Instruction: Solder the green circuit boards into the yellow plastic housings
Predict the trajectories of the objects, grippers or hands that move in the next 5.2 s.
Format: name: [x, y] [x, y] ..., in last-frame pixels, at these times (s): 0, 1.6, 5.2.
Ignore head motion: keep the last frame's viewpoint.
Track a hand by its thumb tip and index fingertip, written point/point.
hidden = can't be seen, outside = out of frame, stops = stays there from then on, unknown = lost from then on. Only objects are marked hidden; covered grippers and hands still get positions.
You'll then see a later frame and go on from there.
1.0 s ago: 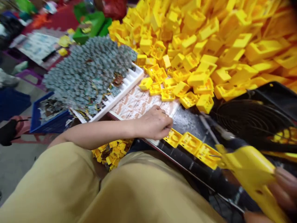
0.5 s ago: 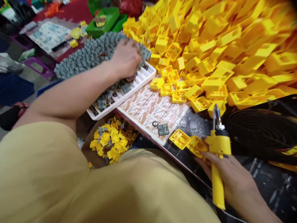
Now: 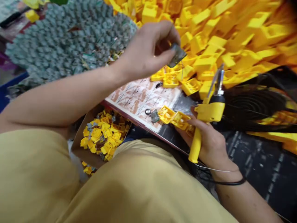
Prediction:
yellow plastic housing: [166, 115] [166, 115] [124, 126]
left hand: [172, 59]/[174, 57] [179, 114]/[173, 114] [157, 128]/[169, 110]

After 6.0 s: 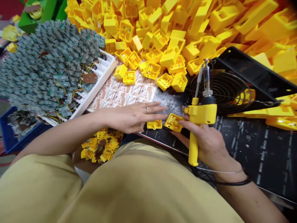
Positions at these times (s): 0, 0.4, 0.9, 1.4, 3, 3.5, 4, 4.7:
yellow soldering gun: [200, 116] [200, 117] [183, 113] [182, 113] [169, 108] [183, 128] [204, 159] [197, 150]
yellow plastic housing: [174, 123] [175, 125] hidden hidden hidden [192, 130] stops
yellow plastic housing: [155, 124] [159, 119] [166, 122] [165, 119] [166, 123] [174, 126] stops
yellow plastic housing: [129, 77] [126, 77] [148, 112] [147, 116] [147, 116] [147, 116] [159, 120] [159, 120]
left hand: [146, 123]/[166, 116] [151, 107]/[155, 87] [160, 120]/[158, 99] [117, 58]/[112, 51] [132, 110]/[135, 106] [148, 114]/[149, 115] [149, 117]/[148, 119] [152, 112]/[151, 114]
right hand: [179, 132]/[180, 123] [177, 135]/[180, 123] [168, 130]/[166, 121] [167, 127]/[167, 119] [157, 125]/[155, 116] unknown

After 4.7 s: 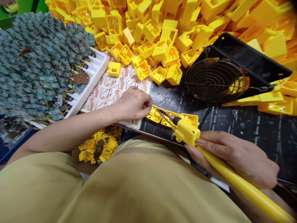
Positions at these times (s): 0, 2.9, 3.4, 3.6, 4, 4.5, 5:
yellow soldering gun: [195, 141] [213, 146] [214, 132] [214, 129] [215, 118] [185, 112] [185, 110]
yellow plastic housing: [155, 114] [158, 116] [158, 116] [157, 116] [146, 120] hidden hidden
yellow plastic housing: [114, 69] [114, 69] [114, 69] [114, 69] [114, 69] [126, 84] [139, 103]
left hand: [148, 107]/[147, 110] [147, 114]/[142, 116] [148, 114]/[141, 116] [145, 113]/[139, 117] [147, 125]/[156, 110] [121, 79]/[124, 68] [134, 90]/[140, 84]
right hand: [192, 146]/[192, 145] [204, 153]/[209, 147] unknown

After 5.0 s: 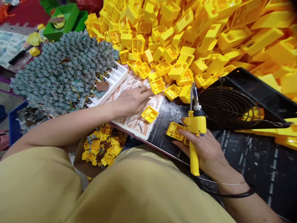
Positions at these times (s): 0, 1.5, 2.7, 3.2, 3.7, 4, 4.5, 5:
yellow soldering gun: [195, 128] [199, 127] [190, 119] [197, 141] [206, 166] [197, 164] [210, 166] [213, 168]
yellow plastic housing: [175, 131] [180, 131] [178, 132] [183, 132] stops
yellow plastic housing: [150, 114] [163, 128] stops
green circuit board: hidden [134, 57] [154, 120] hidden hidden hidden hidden hidden
left hand: [148, 102]/[153, 96] [128, 52]/[128, 57] [155, 125]/[157, 123] [157, 122]/[158, 123] [159, 121]/[159, 121] [160, 121]/[159, 121] [160, 121]/[158, 121] [159, 124]/[157, 126]
right hand: [177, 140]/[178, 131] [178, 139]/[182, 129] [163, 139]/[171, 125] unknown

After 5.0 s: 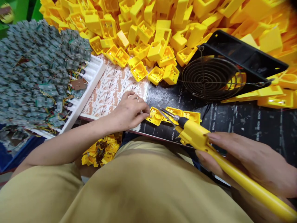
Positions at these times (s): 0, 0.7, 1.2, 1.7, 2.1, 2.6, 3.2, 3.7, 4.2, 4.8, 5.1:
yellow soldering gun: [203, 144] [187, 146] [209, 135] [242, 118] [191, 109] [173, 108] [183, 103] [193, 104] [194, 108] [184, 105] [172, 105]
yellow plastic housing: [174, 115] [174, 115] [174, 115] [174, 115] [172, 115] [159, 114] [167, 111] [173, 113] [177, 118] [171, 116] [171, 117]
yellow plastic housing: hidden hidden hidden hidden hidden hidden [136, 94] [126, 79] stops
yellow plastic housing: hidden hidden hidden hidden hidden hidden [156, 103] [158, 107] [162, 118] [155, 113] [157, 116]
yellow plastic housing: hidden hidden hidden hidden hidden hidden hidden hidden [130, 108] [131, 109] [142, 113]
left hand: [147, 113]/[146, 115] [146, 115]/[144, 117] [146, 115]/[144, 117] [143, 110]/[143, 108] [155, 126]/[163, 107] [115, 74]/[113, 52] [139, 105]/[135, 87] [159, 112]/[170, 96] [164, 121]/[170, 104] [133, 116]/[137, 100] [137, 114]/[145, 98]
right hand: [199, 149]/[202, 135] [197, 175]/[203, 158] unknown

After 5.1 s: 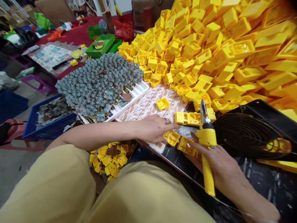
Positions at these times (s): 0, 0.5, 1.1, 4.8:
yellow soldering gun: [207, 142] [240, 153] [186, 135] hidden
yellow plastic housing: hidden [221, 166] [232, 168] [232, 168]
yellow plastic housing: [203, 153] [205, 155] [212, 155] [212, 155]
green circuit board: hidden [146, 75] [142, 128] hidden
left hand: [166, 136]/[177, 125] [145, 72]/[145, 72] [143, 122]/[140, 121] [165, 133]/[166, 135]
right hand: [191, 155]/[190, 147] [208, 156]/[214, 144] [171, 148]/[172, 140] unknown

